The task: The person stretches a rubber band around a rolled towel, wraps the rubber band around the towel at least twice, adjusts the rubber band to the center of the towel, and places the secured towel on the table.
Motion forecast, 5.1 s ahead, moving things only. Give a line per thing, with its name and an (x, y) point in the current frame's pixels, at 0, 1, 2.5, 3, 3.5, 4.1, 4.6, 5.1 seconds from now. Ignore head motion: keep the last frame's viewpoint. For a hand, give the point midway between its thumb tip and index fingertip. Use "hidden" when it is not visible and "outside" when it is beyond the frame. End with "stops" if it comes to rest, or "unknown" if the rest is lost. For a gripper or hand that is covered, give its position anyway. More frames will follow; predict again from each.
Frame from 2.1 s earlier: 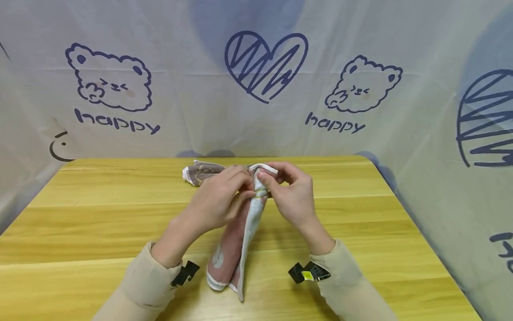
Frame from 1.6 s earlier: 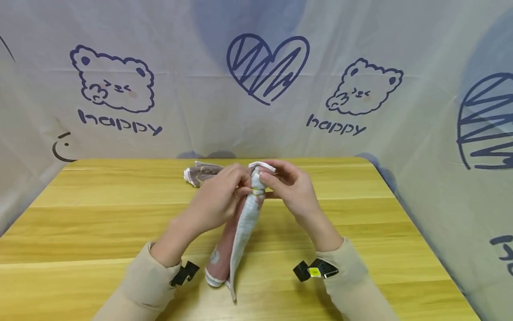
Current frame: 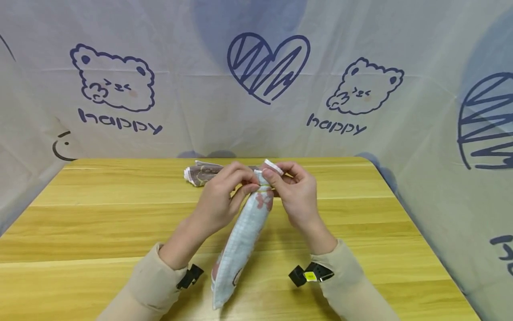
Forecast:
rolled pink and blue towel: (245, 234) (263, 239) (253, 224) (250, 231) (250, 231) (267, 232) (253, 229) (249, 227)
left hand: (256, 184) (261, 198) (258, 184) (260, 188) (260, 188) (264, 196) (254, 187) (255, 185)

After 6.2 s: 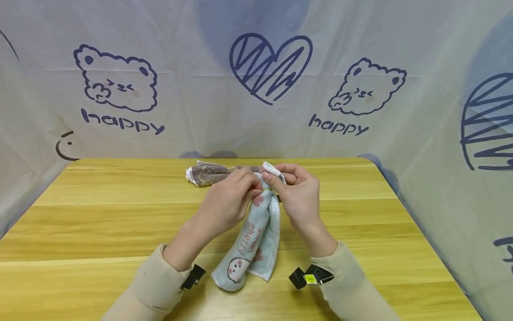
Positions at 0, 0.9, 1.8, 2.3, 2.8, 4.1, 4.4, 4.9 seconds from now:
rolled pink and blue towel: (255, 227) (259, 227) (254, 223) (249, 228) (254, 231) (271, 233) (274, 234) (257, 231)
yellow rubber band: (265, 189) (265, 189) (259, 185) (263, 192) (266, 193) (272, 196) (275, 201) (263, 194)
left hand: (258, 188) (257, 189) (249, 186) (254, 189) (257, 189) (264, 198) (267, 201) (254, 193)

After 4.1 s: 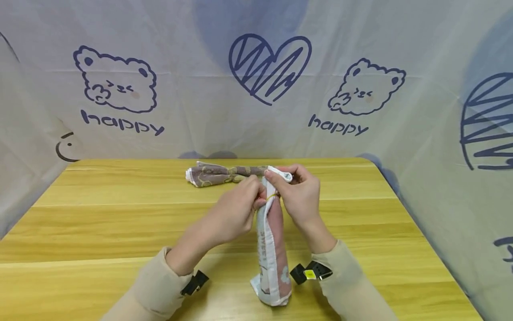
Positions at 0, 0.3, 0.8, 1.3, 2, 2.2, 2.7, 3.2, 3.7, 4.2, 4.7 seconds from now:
rolled pink and blue towel: (271, 234) (274, 234) (257, 231) (252, 227) (249, 227) (249, 227) (274, 233) (248, 226) (251, 221) (253, 217) (260, 221)
left hand: (264, 198) (267, 201) (254, 193) (258, 188) (259, 192) (259, 193) (269, 206) (254, 192) (253, 190) (259, 189) (261, 194)

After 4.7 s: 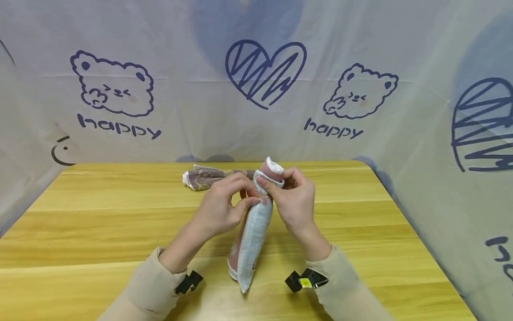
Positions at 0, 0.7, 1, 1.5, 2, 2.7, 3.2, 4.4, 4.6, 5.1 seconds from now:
rolled pink and blue towel: (256, 223) (266, 231) (247, 219) (251, 217) (249, 212) (256, 211) (260, 218) (256, 214) (260, 211) (262, 214)
yellow rubber band: (265, 197) (274, 203) (258, 194) (259, 197) (260, 193) (263, 195) (263, 198) (259, 194) stops
left hand: (257, 196) (266, 209) (249, 195) (248, 196) (251, 190) (255, 193) (258, 198) (250, 194) (251, 191) (255, 191)
right hand: (265, 180) (273, 177) (269, 163) (266, 167) (267, 169) (268, 171) (269, 173) (270, 168) (269, 167) (268, 173)

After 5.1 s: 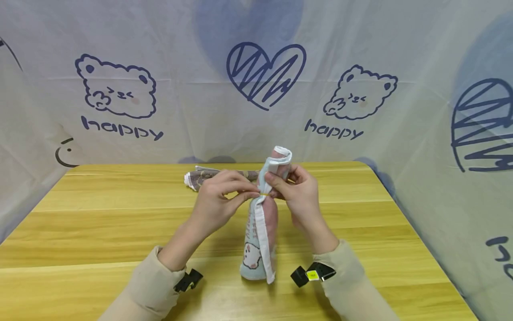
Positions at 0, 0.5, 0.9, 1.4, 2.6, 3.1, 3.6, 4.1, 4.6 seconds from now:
rolled pink and blue towel: (263, 214) (274, 218) (273, 217) (279, 219) (261, 211) (258, 207) (269, 210) (263, 211) (266, 221)
yellow rubber band: (264, 194) (271, 202) (269, 204) (276, 207) (262, 199) (262, 194) (266, 198) (265, 198) (265, 204)
left hand: (255, 191) (265, 199) (264, 199) (264, 208) (253, 195) (253, 192) (259, 196) (256, 195) (259, 205)

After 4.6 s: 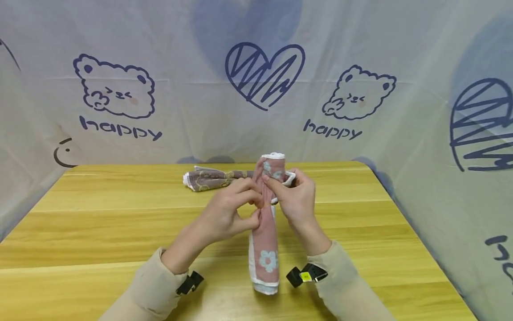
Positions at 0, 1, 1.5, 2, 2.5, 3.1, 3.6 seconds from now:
rolled pink and blue towel: (265, 221) (251, 213) (259, 211) (265, 216) (269, 216) (243, 186) (243, 191)
yellow rubber band: (264, 204) (260, 201) (264, 201) (269, 204) (272, 204) (243, 176) (241, 185)
left hand: (257, 205) (251, 196) (255, 196) (262, 200) (264, 203) (236, 176) (230, 171)
right hand: (269, 179) (266, 175) (269, 172) (269, 168) (273, 168) (245, 181) (243, 189)

